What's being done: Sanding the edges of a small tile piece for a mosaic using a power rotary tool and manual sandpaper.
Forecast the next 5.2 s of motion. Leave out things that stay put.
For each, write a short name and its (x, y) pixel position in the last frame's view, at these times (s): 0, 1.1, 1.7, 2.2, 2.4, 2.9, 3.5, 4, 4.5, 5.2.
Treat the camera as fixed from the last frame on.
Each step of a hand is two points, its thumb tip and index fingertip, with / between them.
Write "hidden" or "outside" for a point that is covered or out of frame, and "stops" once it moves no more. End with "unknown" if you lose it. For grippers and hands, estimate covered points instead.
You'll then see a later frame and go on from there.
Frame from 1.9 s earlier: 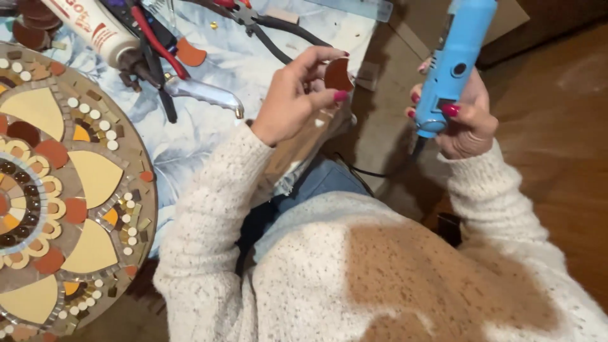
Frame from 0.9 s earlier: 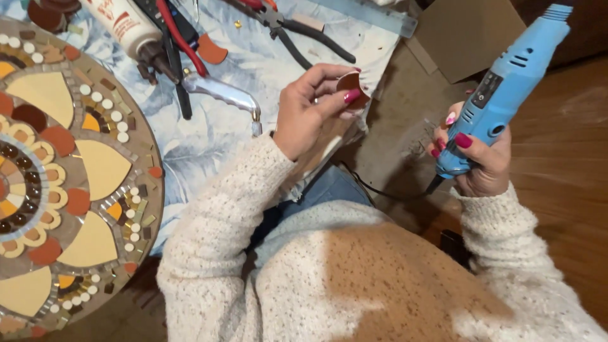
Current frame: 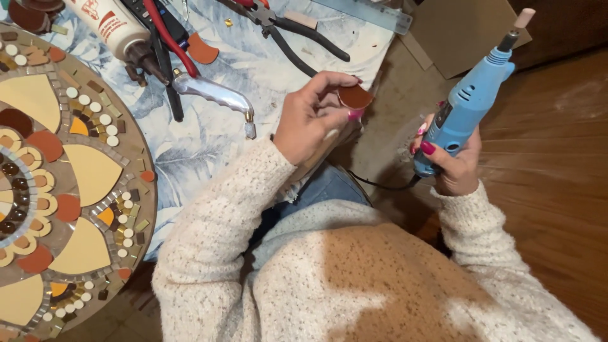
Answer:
reddish-brown curved tile piece: (354, 97) (354, 118) (353, 114) (355, 116) (355, 116) (355, 118) (352, 120) (358, 105) (357, 114) (356, 117)
blue power rotary tool: (465, 106) (403, 133) (403, 134) (403, 135) (404, 135) (404, 136) (402, 138) (404, 149) (391, 153) (389, 154)
left hand: (355, 113)/(353, 80) (340, 119)/(350, 95) (341, 114)/(349, 99) (341, 115)/(351, 101) (341, 116)/(351, 102) (340, 116)/(350, 102) (339, 116)/(350, 105) (346, 103)/(363, 91) (348, 109)/(362, 98) (347, 111)/(359, 102)
right hand: (425, 144)/(447, 117) (387, 152)/(403, 117) (388, 152)/(402, 119) (388, 154)/(402, 119) (389, 154)/(402, 119) (391, 153)/(403, 121) (391, 155)/(404, 123) (396, 165)/(413, 135) (385, 167)/(398, 138) (384, 168)/(395, 139)

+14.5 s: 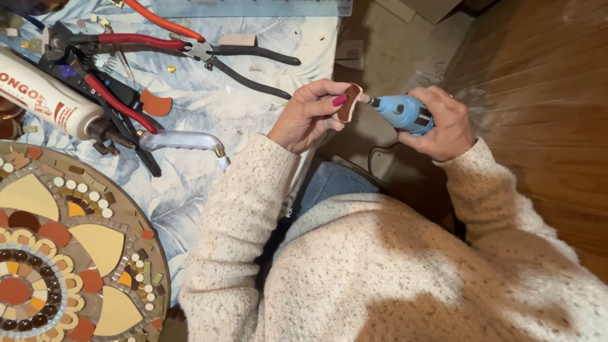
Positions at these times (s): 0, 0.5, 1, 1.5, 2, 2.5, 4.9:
left hand: (343, 96)/(349, 84) (341, 96)/(349, 84) (343, 96)/(350, 83) (343, 96)/(350, 83) (342, 96)/(350, 84) (342, 95)/(350, 83) (284, 39)/(289, 10)
right hand: (394, 130)/(409, 97) (394, 134)/(405, 100) (393, 138)/(404, 102) (393, 139)/(402, 104) (392, 138)/(403, 104) (392, 138)/(401, 104) (292, 27)/outside

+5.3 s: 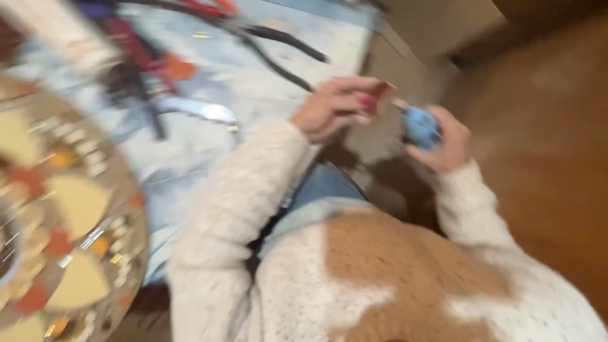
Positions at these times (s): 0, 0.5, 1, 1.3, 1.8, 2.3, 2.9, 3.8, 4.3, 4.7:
reddish-brown curved tile piece: (377, 98) (381, 139) (379, 140) (379, 139) (378, 140) (377, 140) (377, 141) (375, 142) (384, 146) (384, 154)
blue power rotary tool: (421, 128) (410, 165) (406, 166) (406, 165) (403, 167) (399, 172) (400, 171) (398, 172) (418, 168) (416, 171)
left hand: (365, 102)/(376, 80) (372, 137)/(381, 123) (370, 135)/(379, 124) (371, 135)/(381, 124) (371, 136)/(380, 124) (370, 137)/(378, 124) (370, 137)/(379, 125) (368, 138)/(376, 126) (374, 145)/(380, 129) (372, 152)/(380, 137)
right hand: (405, 148)/(420, 114) (395, 178)/(413, 152) (392, 179)/(409, 154) (393, 178)/(409, 153) (390, 180)/(406, 155) (387, 183)/(399, 159) (388, 182)/(401, 158) (386, 184)/(399, 159) (396, 173)/(417, 151) (392, 176)/(411, 154)

